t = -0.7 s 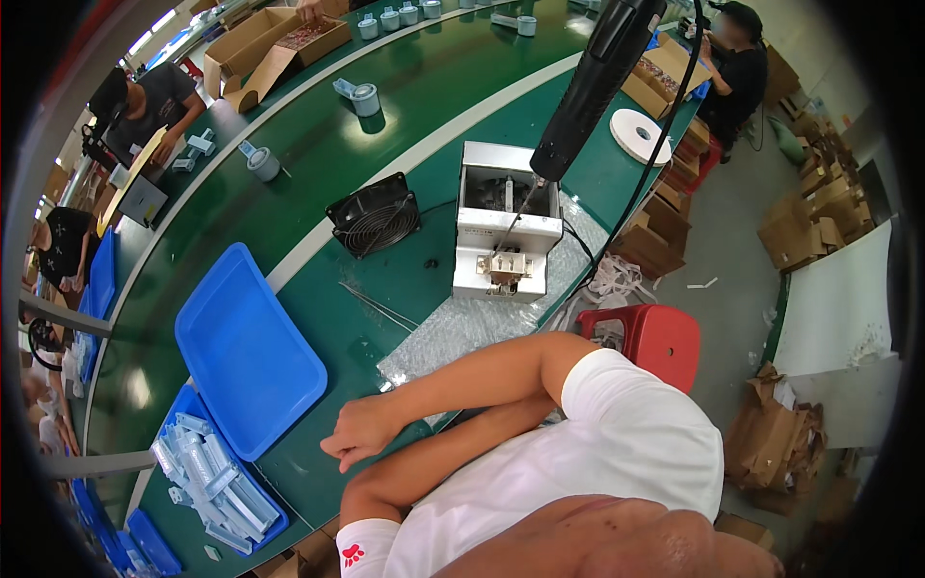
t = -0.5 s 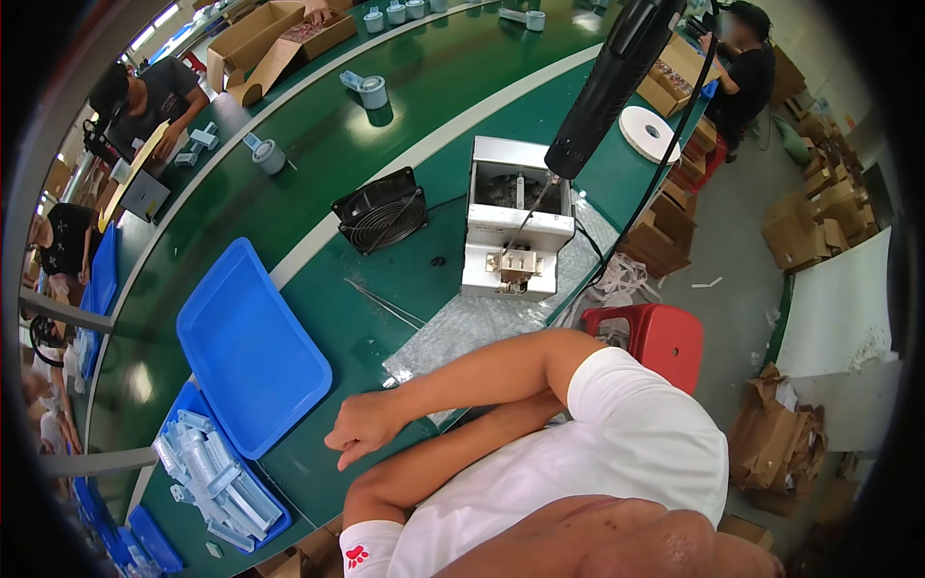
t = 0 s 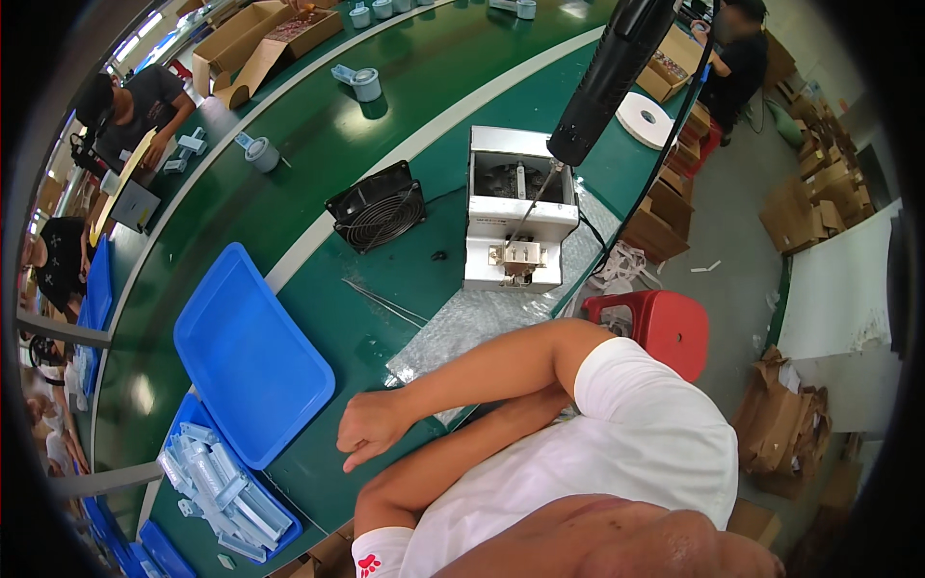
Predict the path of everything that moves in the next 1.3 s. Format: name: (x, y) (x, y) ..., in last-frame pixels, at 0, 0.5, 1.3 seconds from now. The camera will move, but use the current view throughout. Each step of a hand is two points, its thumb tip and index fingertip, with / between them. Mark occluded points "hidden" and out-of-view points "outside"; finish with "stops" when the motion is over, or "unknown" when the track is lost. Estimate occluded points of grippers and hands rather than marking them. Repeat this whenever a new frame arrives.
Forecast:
left hand: (554, 404)/(556, 400) (555, 406)/(557, 401) (550, 381)/(552, 377)
right hand: (356, 471)/(370, 438) (358, 463)/(356, 450) (362, 462)/(376, 438)

